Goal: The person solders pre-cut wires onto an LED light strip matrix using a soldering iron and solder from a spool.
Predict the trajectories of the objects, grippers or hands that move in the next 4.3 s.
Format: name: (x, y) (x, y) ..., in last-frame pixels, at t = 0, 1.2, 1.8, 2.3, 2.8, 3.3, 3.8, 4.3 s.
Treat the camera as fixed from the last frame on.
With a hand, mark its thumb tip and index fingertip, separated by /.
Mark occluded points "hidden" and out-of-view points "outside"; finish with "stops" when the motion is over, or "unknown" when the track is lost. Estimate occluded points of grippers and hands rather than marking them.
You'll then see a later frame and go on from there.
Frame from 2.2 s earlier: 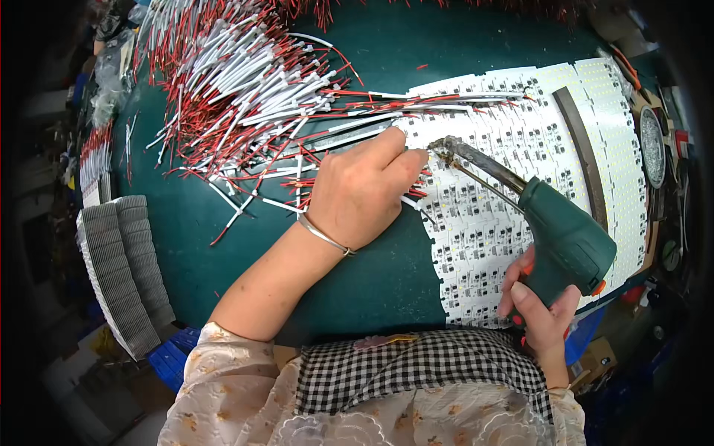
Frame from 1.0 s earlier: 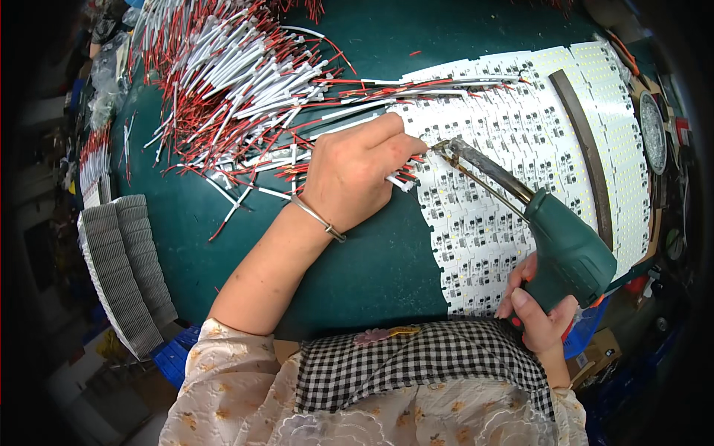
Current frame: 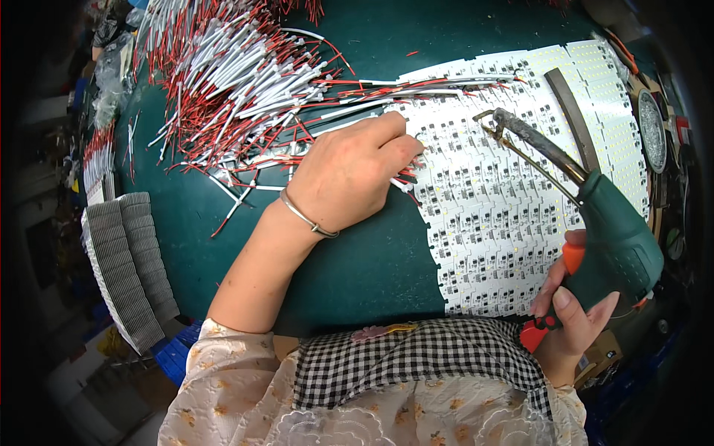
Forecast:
green soldering gun: (609, 216) (594, 208) (573, 204) (568, 201) (574, 205) (590, 222) (564, 226) (565, 230)
small bunch of red and white wires: (397, 174) (417, 170) (416, 167) (418, 169) (415, 168) (412, 167) (411, 170) (414, 173)
left hand: (382, 161)/(417, 149) (400, 145)/(425, 139) (389, 151)/(427, 133) (393, 151)/(431, 134) unknown
right hand: (558, 289)/(574, 231) (557, 272)/(563, 224) (532, 278)/(548, 224) (527, 273)/(541, 225) (527, 271)/(539, 235) (545, 284)/(557, 240) (520, 291)/(535, 251) (517, 297)/(532, 259)

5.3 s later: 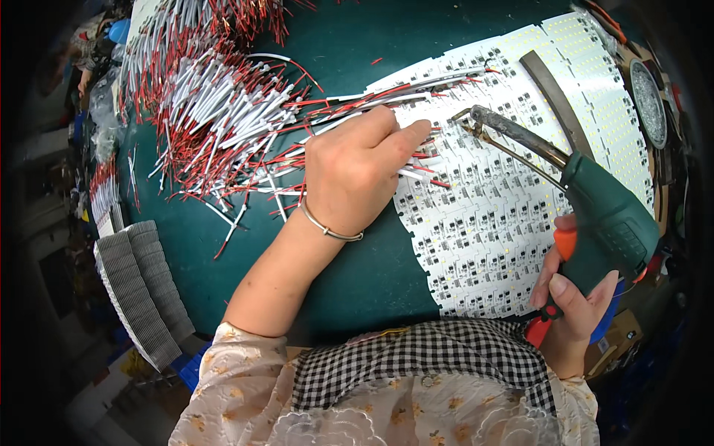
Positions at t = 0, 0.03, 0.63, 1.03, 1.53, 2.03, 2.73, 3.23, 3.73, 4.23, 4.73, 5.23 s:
green soldering gun: (599, 198) (599, 198) (591, 193) (579, 192) (573, 195) (597, 198) (605, 195) (592, 215) (584, 218) (563, 227) (617, 209) (648, 205)
small bunch of red and white wires: (409, 165) (409, 165) (409, 170) (406, 169) (408, 171) (412, 173) (413, 174) (407, 166) (405, 164) (411, 173) (412, 173) (415, 144)
left hand: (386, 143)/(418, 124) (388, 144)/(419, 124) (384, 152)/(423, 131) (384, 153)/(426, 134) (389, 155)/(426, 135) (391, 152)/(426, 132) (399, 155)/(425, 136) (392, 150)/(428, 136) (391, 145)/(426, 135) (395, 150)/(428, 139) (391, 156)/(427, 142) (391, 136)/(416, 121)
right hand: (556, 275)/(569, 217) (553, 277)/(568, 217) (545, 274)/(561, 213) (541, 264)/(550, 225) (533, 269)/(545, 227) (548, 274)/(565, 219) (555, 274)/(565, 218) (542, 290)/(556, 238) (541, 283)/(555, 248) (516, 294)/(535, 245) (562, 284)/(577, 228) (601, 283)/(614, 216)

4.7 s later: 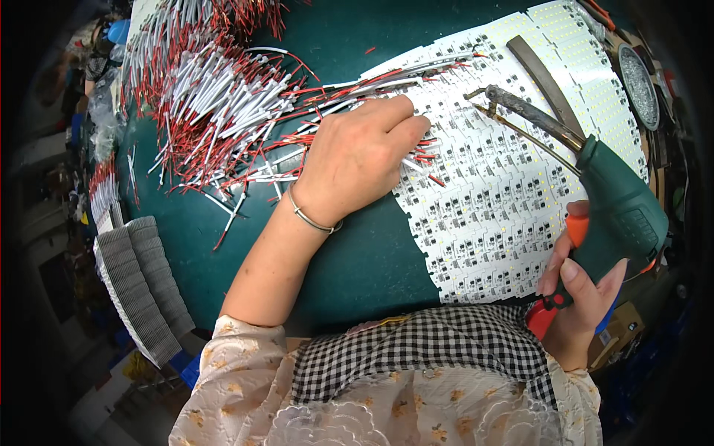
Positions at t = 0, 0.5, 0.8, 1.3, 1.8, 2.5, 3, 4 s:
green soldering gun: (614, 185) (645, 179) (614, 184) (606, 181) (585, 176) (583, 177) (604, 187) (573, 202)
small bunch of red and white wires: (409, 156) (411, 127) (414, 141) (420, 149) (415, 143) (416, 146) (416, 145) (412, 152)
left hand: (388, 140)/(423, 125) (388, 120)/(411, 104) (393, 127)/(432, 93) (397, 130)/(438, 103) (387, 130)/(432, 113) (389, 134)/(429, 113) (391, 129)/(425, 105) (409, 133)/(433, 121)
right hand: (563, 261)/(575, 206) (603, 257)/(612, 193) (571, 261)/(585, 196) (565, 258)/(577, 196) (548, 249)/(557, 201) (539, 249)/(549, 205) (557, 261)/(572, 205) (529, 270)/(544, 228)

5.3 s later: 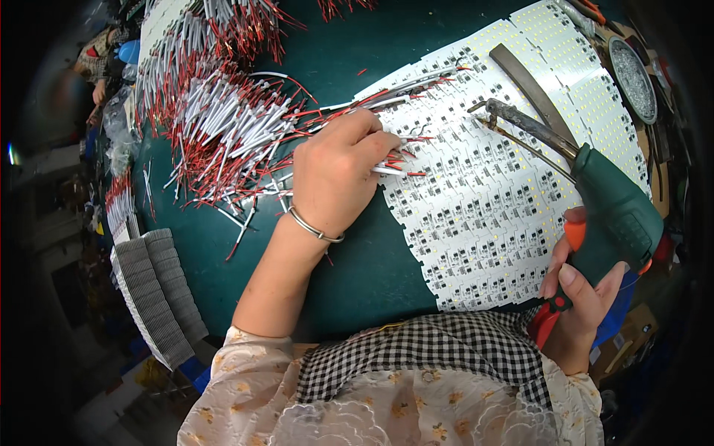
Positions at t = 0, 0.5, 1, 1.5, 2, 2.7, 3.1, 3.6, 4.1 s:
green soldering gun: (609, 193) (609, 192) (588, 190) (572, 188) (595, 188) (585, 205) (577, 207) (606, 202) (617, 196)
small bunch of red and white wires: (385, 163) (422, 158) (427, 159) (426, 161) (426, 161) (423, 162) (422, 161) (425, 160) (434, 137)
left hand: (377, 154)/(388, 144) (395, 151)/(439, 127) (400, 152)/(435, 130) (402, 152)/(435, 129) (401, 152)/(434, 129) (405, 153)/(440, 136) (404, 150)/(439, 135) (408, 151)/(440, 137) (405, 142)/(442, 118)
right hand: (569, 261)/(579, 208) (563, 268)/(578, 209) (546, 267)/(562, 207) (535, 255)/(550, 208) (548, 262)/(559, 209) (542, 278)/(554, 228) (539, 276)/(549, 229) (554, 272)/(569, 223) (567, 266)/(579, 211)

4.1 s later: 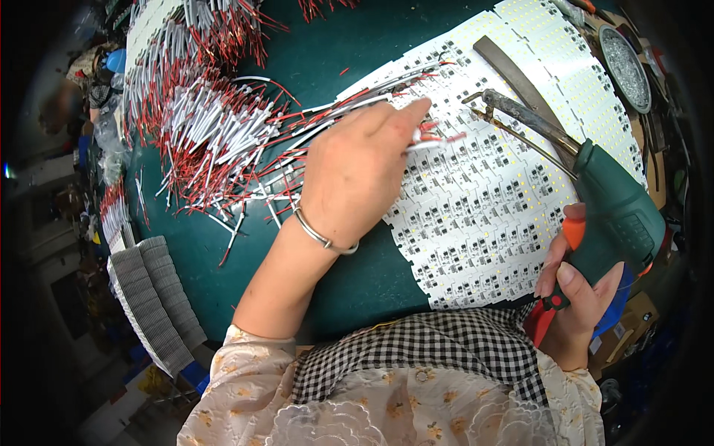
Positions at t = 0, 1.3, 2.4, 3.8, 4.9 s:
green soldering gun: (610, 188) (588, 178) (609, 176) (570, 208) (605, 191)
small bunch of red and white wires: (417, 136) (420, 140) (422, 146) (414, 153) (406, 119)
left hand: (388, 142)/(424, 116) (389, 136)/(423, 116) (396, 141)/(426, 121) (391, 140)/(428, 126) (392, 123)/(408, 109)
right hand: (560, 262)/(572, 204) (546, 255)/(555, 199) (565, 248)/(575, 194) (524, 275)/(541, 229) (557, 271)/(575, 210)

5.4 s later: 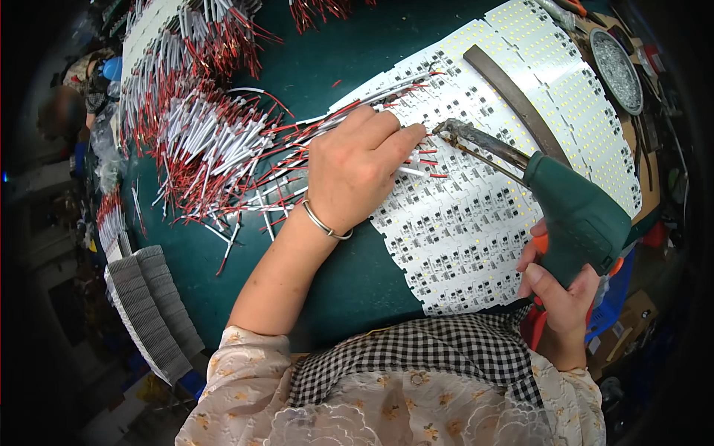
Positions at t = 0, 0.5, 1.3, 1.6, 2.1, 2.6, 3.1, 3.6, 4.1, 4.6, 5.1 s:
green soldering gun: (567, 196) (587, 197) (562, 205) (583, 199) (599, 196) (570, 200) (563, 204) (559, 203) (577, 201) (563, 206) (597, 194)
left hand: (384, 150)/(420, 131) (382, 144)/(420, 128) (388, 152)/(423, 131) (389, 154)/(423, 130) (388, 150)/(416, 128) (391, 141)/(409, 126) (390, 142)/(407, 130) (395, 142)/(408, 129) (401, 142)/(411, 130) stops
right hand: (528, 269)/(542, 217) (546, 267)/(560, 220) (524, 280)/(537, 225) (541, 268)/(554, 218) (551, 269)/(564, 211) (536, 270)/(549, 217) (524, 275)/(537, 222) (523, 274)/(537, 223) (534, 272)/(545, 219) (523, 279)/(537, 228) (552, 266)/(565, 208)

